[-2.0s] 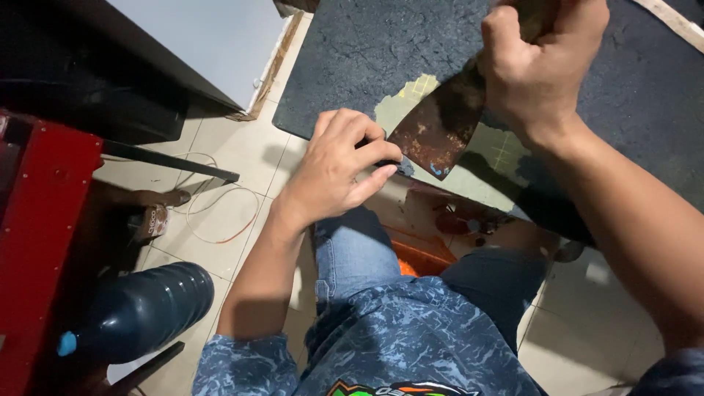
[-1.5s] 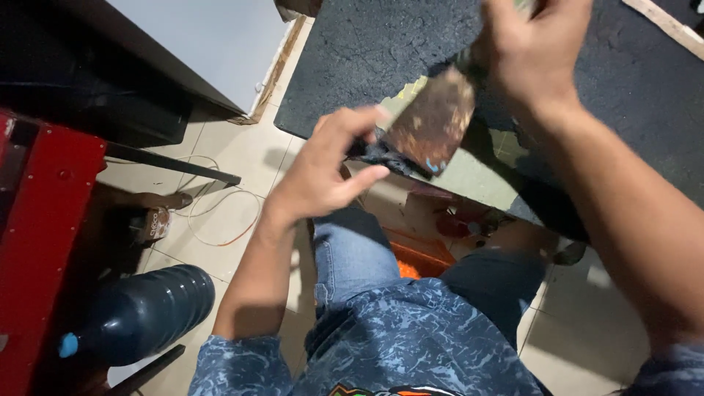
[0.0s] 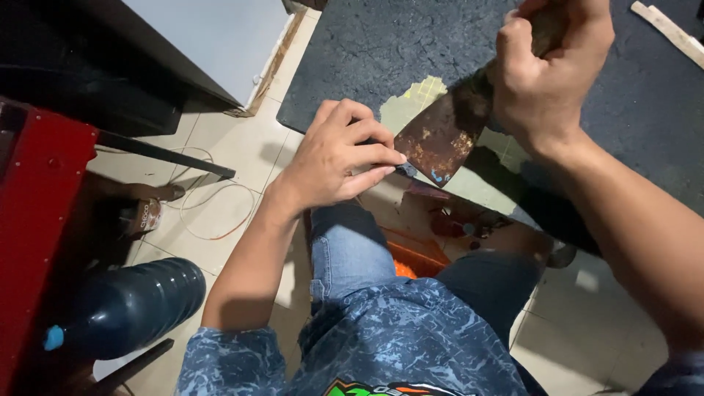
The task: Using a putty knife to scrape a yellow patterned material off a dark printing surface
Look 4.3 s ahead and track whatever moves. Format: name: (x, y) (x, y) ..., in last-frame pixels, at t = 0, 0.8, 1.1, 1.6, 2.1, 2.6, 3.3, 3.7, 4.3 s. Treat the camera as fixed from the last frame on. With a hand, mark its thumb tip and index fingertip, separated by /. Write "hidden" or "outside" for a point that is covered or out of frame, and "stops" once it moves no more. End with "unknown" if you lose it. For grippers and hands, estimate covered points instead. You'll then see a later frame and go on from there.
rusty putty knife: (468, 105) (473, 97) (475, 94) (461, 95) (476, 107) (480, 120) (498, 95) (508, 136) (500, 197)
left hand: (396, 166)/(401, 161) (391, 165)/(400, 160) (400, 180)/(405, 159) (394, 169)/(407, 158) (393, 177)/(404, 163) (390, 183)/(399, 166) (398, 171)/(401, 151) (402, 174)/(397, 166) (403, 166)/(395, 161)

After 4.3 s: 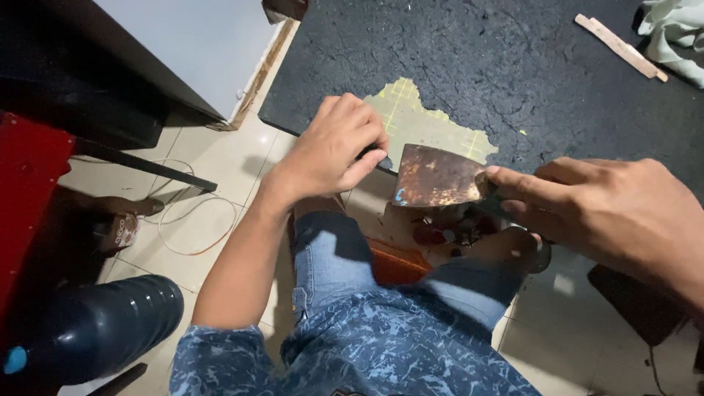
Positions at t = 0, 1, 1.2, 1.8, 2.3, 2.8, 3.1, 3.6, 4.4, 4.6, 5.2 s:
rusty putty knife: (475, 181) (466, 180) (465, 178) (464, 183) (463, 180) (507, 182) (481, 187) (475, 189) (471, 174) (516, 139) (475, 148)
left hand: (384, 154)/(377, 150) (381, 156)/(376, 150) (382, 156)/(377, 151) (374, 161)/(385, 139) (380, 156)/(378, 155) (377, 166)/(393, 165) (384, 173)/(385, 172) (371, 152)/(382, 135) (374, 166)/(379, 143) (380, 160)/(385, 148) (384, 157)/(380, 154)
right hand: (519, 218)/(489, 174) (502, 211)/(484, 173) (501, 217)/(481, 167) (511, 223)/(487, 175) (495, 213)/(482, 169) (548, 213)/(548, 158) (523, 209)/(507, 168) (516, 219)/(493, 177) (520, 197)/(497, 154) (560, 169)/(542, 122) (497, 159)/(496, 117)

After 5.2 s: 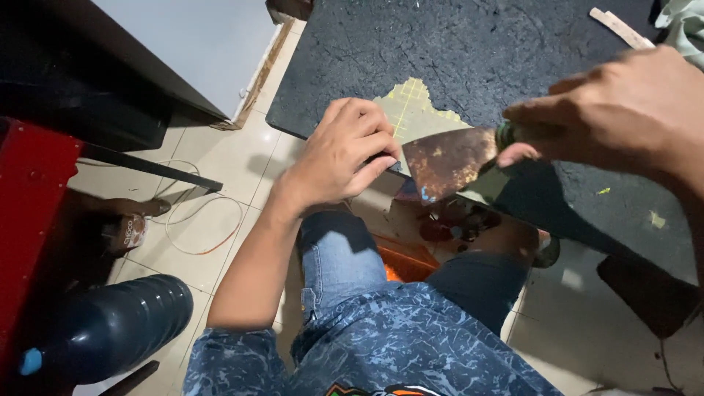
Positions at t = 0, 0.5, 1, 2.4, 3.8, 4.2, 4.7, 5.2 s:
rusty putty knife: (488, 146) (479, 157) (481, 156) (483, 196) (472, 204) (482, 201) (473, 196) (485, 193)
left hand: (396, 158)/(391, 155) (394, 156)/(388, 157) (394, 157)/(388, 157) (372, 148)/(403, 144) (385, 163)/(382, 165) stops
right hand: (511, 158)/(510, 114) (505, 184)/(508, 122) (501, 180)/(525, 128) (528, 242)/(505, 188) (509, 245)/(494, 188) (513, 244)/(501, 186) (500, 237)/(494, 183) (522, 230)/(504, 178)

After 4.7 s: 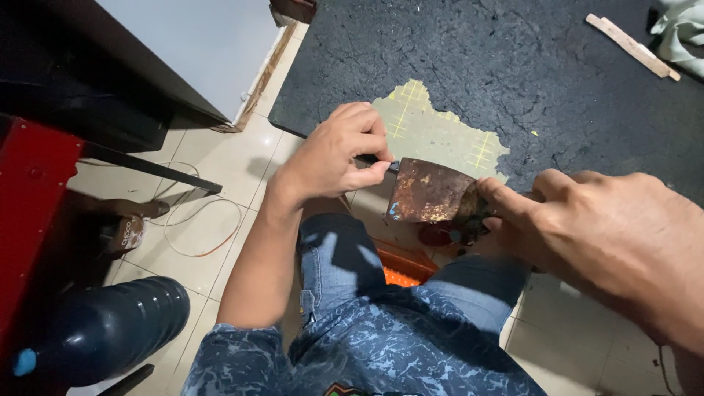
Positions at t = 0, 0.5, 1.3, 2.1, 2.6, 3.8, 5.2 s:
rusty putty knife: (471, 196) (482, 193) (470, 187) (473, 196) (469, 199) (465, 189) (471, 176)
right hand: (497, 236)/(492, 183) (519, 230)/(501, 179) (506, 218)/(494, 174) (515, 245)/(498, 175) (513, 246)/(495, 178) (534, 214)/(490, 168) (500, 214)/(492, 169)

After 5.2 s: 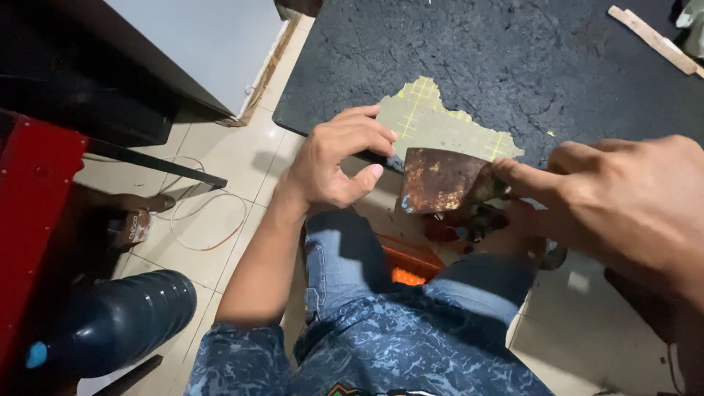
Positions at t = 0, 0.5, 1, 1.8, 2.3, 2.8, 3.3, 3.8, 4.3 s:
rusty putty knife: (482, 179) (474, 178) (493, 190) (512, 99) (507, 150) (494, 141) (479, 125) stops
left hand: (379, 168)/(389, 160) (377, 153)/(395, 130) (394, 167)/(402, 163) (393, 166)/(398, 156) (395, 169)/(393, 161) stops
right hand: (512, 220)/(504, 172) (514, 210)/(499, 163) (529, 227)/(516, 175) (567, 120)/(548, 85) (538, 175)/(519, 127) (515, 77)/(524, 85) (497, 72)/(500, 82) stops

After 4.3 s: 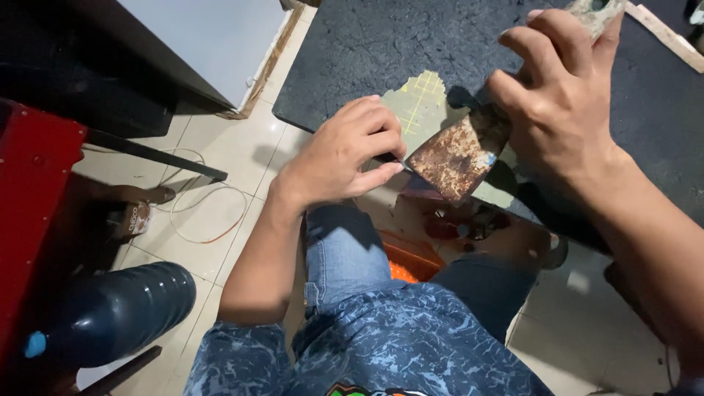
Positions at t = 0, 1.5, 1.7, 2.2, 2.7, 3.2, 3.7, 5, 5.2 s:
left hand: (403, 166)/(394, 158) (400, 165)/(395, 158) (398, 168)/(415, 150) (401, 169)/(401, 162) (402, 166)/(397, 162) (402, 167)/(392, 161) stops
right hand: (511, 71)/(504, 80) (532, 65)/(525, 77) (525, 59)/(528, 80) (517, 56)/(520, 83) (519, 57)/(514, 82) (496, 75)/(504, 92) (518, 61)/(519, 82) (500, 75)/(505, 88) (499, 67)/(505, 88)

